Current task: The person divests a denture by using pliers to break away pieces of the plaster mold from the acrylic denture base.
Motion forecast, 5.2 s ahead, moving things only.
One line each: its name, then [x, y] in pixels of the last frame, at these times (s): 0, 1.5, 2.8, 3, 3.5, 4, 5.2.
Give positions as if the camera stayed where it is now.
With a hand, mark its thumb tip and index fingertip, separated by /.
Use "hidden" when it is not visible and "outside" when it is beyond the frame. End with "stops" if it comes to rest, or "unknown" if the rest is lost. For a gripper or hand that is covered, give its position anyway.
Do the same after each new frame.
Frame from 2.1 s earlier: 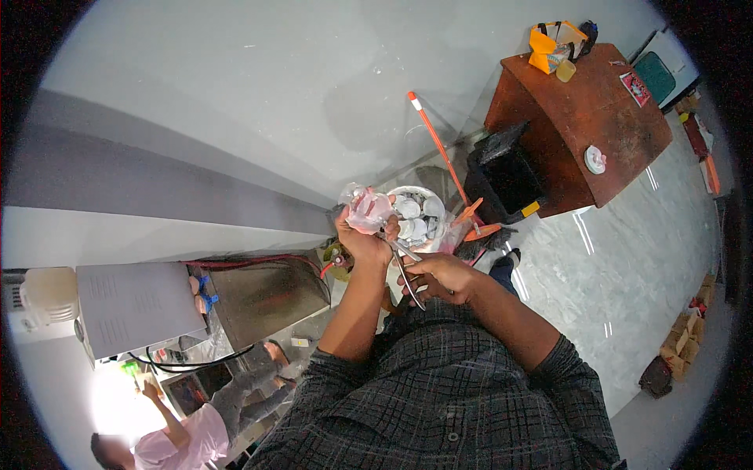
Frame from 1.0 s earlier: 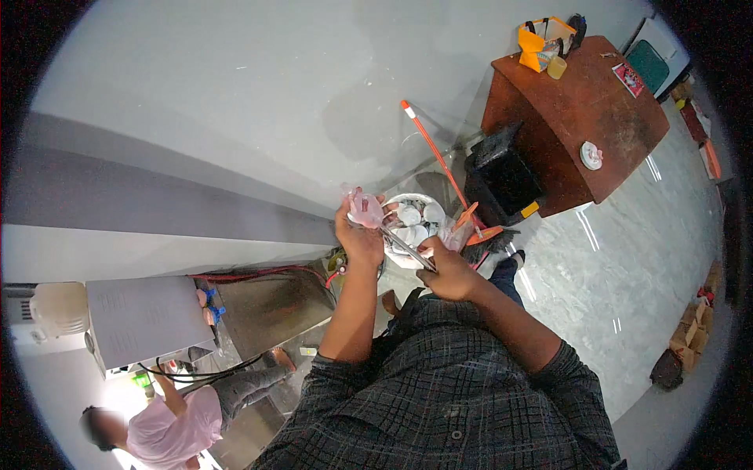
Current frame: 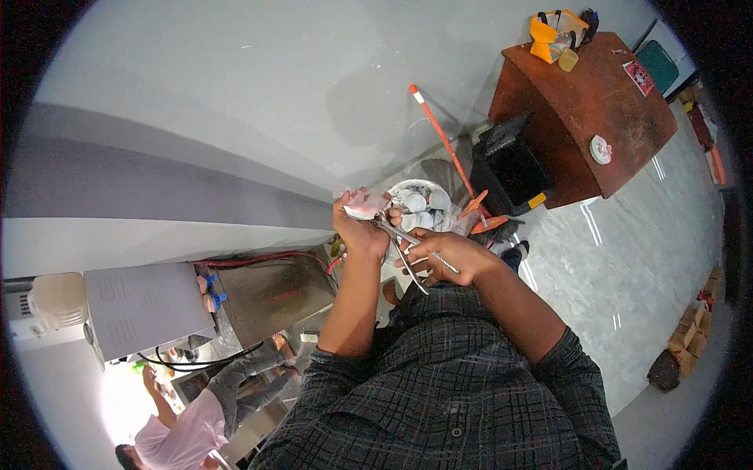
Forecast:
pink denture in white plaster mold: [364, 207] [317, 199] [364, 197] [367, 198] [368, 207] [373, 207] [382, 213]
left hand: [345, 191]/[362, 189] [290, 204]/[304, 184] [329, 190]/[366, 179] [332, 190]/[370, 181] [341, 202]/[367, 196] [350, 197]/[384, 193] [360, 204]/[388, 205]
right hand: [409, 251]/[402, 246] [419, 270]/[420, 268] [427, 280]/[410, 252] [427, 277]/[411, 255] [420, 272]/[407, 258] [421, 264]/[407, 246] [411, 290]/[412, 285]

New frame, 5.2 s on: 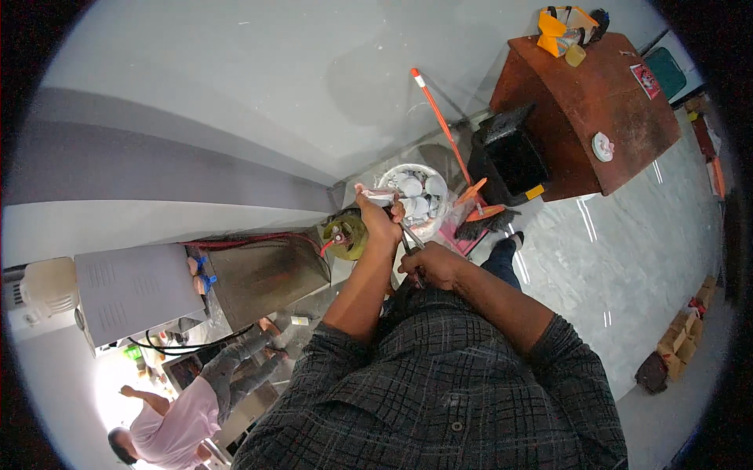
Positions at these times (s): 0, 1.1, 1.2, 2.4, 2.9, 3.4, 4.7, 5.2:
pink denture in white plaster mold: [378, 196] [384, 195] [385, 196] [393, 197] [393, 192] [388, 189] [367, 215] [380, 226]
long metal pliers: [409, 240] [416, 242] [419, 242] [419, 246] [419, 240] [414, 228] [426, 158] [362, 198]
left hand: [356, 186]/[384, 189] [365, 179]/[395, 173] [364, 179]/[394, 173] [379, 183]/[404, 181] [377, 175]/[403, 176] [373, 170]/[400, 172] [347, 203]/[379, 193] [368, 203]/[388, 206]
right hand: [405, 276]/[406, 271] [420, 264]/[415, 236] [418, 264]/[415, 239] [425, 286]/[423, 264] [419, 275]/[422, 268] [423, 275]/[430, 261] [425, 190]/[431, 172] [391, 215]/[386, 194]

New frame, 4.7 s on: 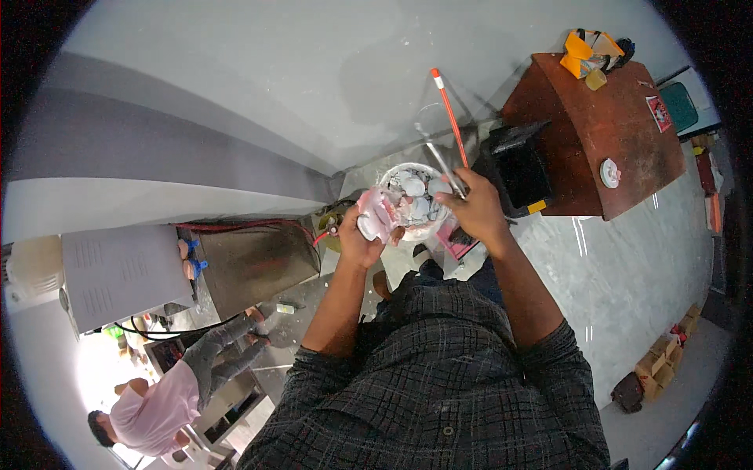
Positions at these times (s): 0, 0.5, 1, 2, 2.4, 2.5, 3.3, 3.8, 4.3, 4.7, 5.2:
pink denture in white plaster mold: [375, 216] [387, 229] [390, 227] [389, 216] [378, 219] [374, 221] [387, 216] [388, 212] [395, 220] [404, 217] [404, 215]
long metal pliers: [442, 164] [373, 198] [407, 185] [402, 185] [425, 169] [405, 165] [171, 339] [465, 200] [512, 234] [515, 228] [509, 218]
left hand: [357, 202]/[390, 194] [377, 203]/[396, 208] [379, 202]/[398, 206] [365, 195]/[388, 196] [352, 196]/[380, 191] [349, 199]/[378, 191] [365, 190]/[392, 186] [362, 193]/[391, 191] [382, 197]/[422, 199] [395, 191]/[434, 192] [387, 187]/[432, 192]
right hand: [438, 197]/[446, 180] [400, 219]/[398, 197] [402, 214]/[411, 201] [410, 217]/[420, 208] [425, 203]/[433, 190] [416, 215]/[422, 198] [325, 459]/[287, 399] [464, 275]/[443, 242] [507, 261]/[497, 243] [509, 274]/[507, 227] [506, 269]/[501, 220]

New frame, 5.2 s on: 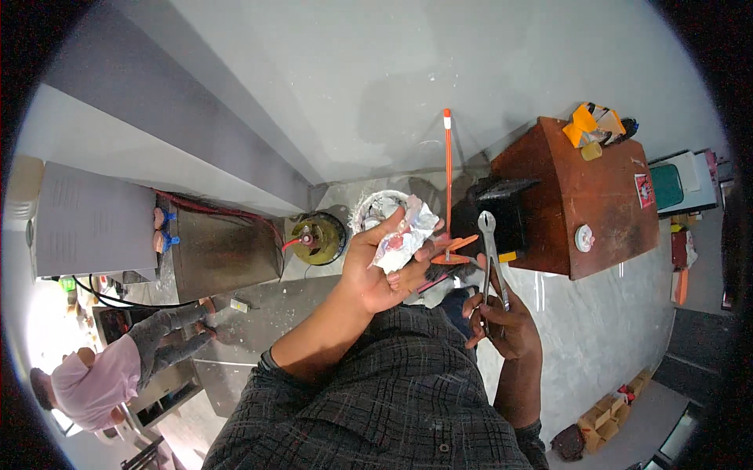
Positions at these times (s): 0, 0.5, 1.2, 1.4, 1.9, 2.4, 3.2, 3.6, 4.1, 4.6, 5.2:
pink denture in white plaster mold: [404, 239] [406, 204] [393, 202] [391, 205] [383, 200] [374, 208] [373, 187] [389, 221] [345, 202] [335, 192] [365, 178]
long metal pliers: [492, 261] [505, 263] [425, 267] [419, 261] [399, 247] [390, 253] [444, 249] [415, 285] [366, 263] [347, 242] [387, 235]
left hand: [393, 209]/[436, 223] [362, 182]/[399, 169] [366, 183]/[400, 186] [366, 184]/[407, 189] [367, 184]/[385, 194] [358, 193]/[373, 201] [347, 166]/[379, 165] [355, 195]/[400, 197] [329, 178]/[356, 185] [320, 171]/[343, 177] [363, 146]/[366, 156]
right hand: [483, 306]/[483, 261] [499, 293]/[498, 262] [433, 302]/[427, 276] [426, 294]/[419, 265] [411, 257]/[397, 250] [405, 282]/[388, 276] [446, 277]/[451, 258] [423, 320]/[422, 275] [372, 291]/[364, 265] [339, 293]/[346, 275] [384, 261]/[393, 259]

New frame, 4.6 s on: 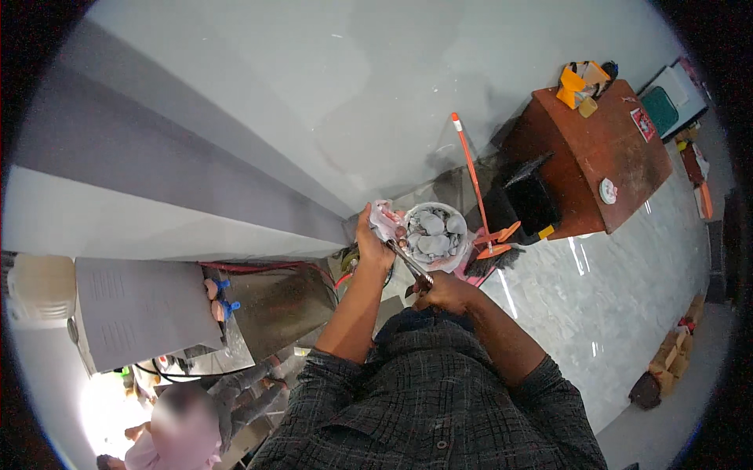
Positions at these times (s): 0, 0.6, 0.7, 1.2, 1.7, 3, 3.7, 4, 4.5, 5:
pink denture in white plaster mold: [385, 221] [407, 200] [403, 193] [410, 181] [410, 199] [430, 196] [422, 201] [419, 195] [421, 186] [418, 187]
long metal pliers: [409, 263] [441, 246] [457, 242] [457, 229] [478, 236] [463, 251] [461, 251] [451, 244] [449, 242] [467, 237]
left hand: [366, 205]/[387, 205] [398, 172]/[400, 180] [393, 169]/[398, 178] [379, 161]/[407, 166] [379, 188]/[400, 154] [397, 179]/[436, 170] [403, 192]/[422, 182] [400, 186]/[418, 175] [404, 177]/[418, 169] [408, 167]/[402, 166]
right hand: [416, 311]/[416, 293] [446, 270]/[452, 266] [462, 266]/[467, 262] [468, 259]/[456, 229] [498, 264]/[473, 239] [492, 283]/[462, 255] [488, 276]/[463, 275] [473, 281]/[460, 278] [456, 285]/[455, 276] [475, 256]/[478, 254]

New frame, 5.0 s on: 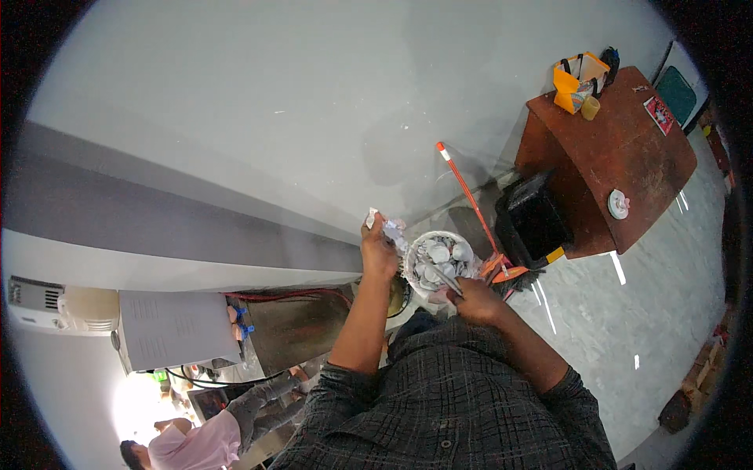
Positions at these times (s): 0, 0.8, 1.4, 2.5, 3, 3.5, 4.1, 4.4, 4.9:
pink denture in white plaster mold: [389, 230] [404, 242] [405, 241] [386, 242] [389, 244] [389, 243] [385, 242] [384, 246] [388, 237]
long metal pliers: [441, 275] [429, 281] [429, 279] [421, 278] [422, 285] [419, 285] [439, 276] [453, 262] [448, 273]
left hand: [375, 214]/[376, 211] [385, 227]/[388, 225] [385, 230]/[386, 229] [365, 227]/[401, 229] [368, 234]/[395, 236] [368, 231]/[392, 230] [367, 229]/[395, 226] stops
right hand: [447, 294]/[456, 291] [438, 298]/[427, 283] [422, 319]/[431, 314] [431, 307]/[422, 289] [426, 288]/[416, 293] [428, 305]/[420, 308] [441, 297]/[453, 308] [455, 288]/[458, 276] [453, 302]/[446, 274]

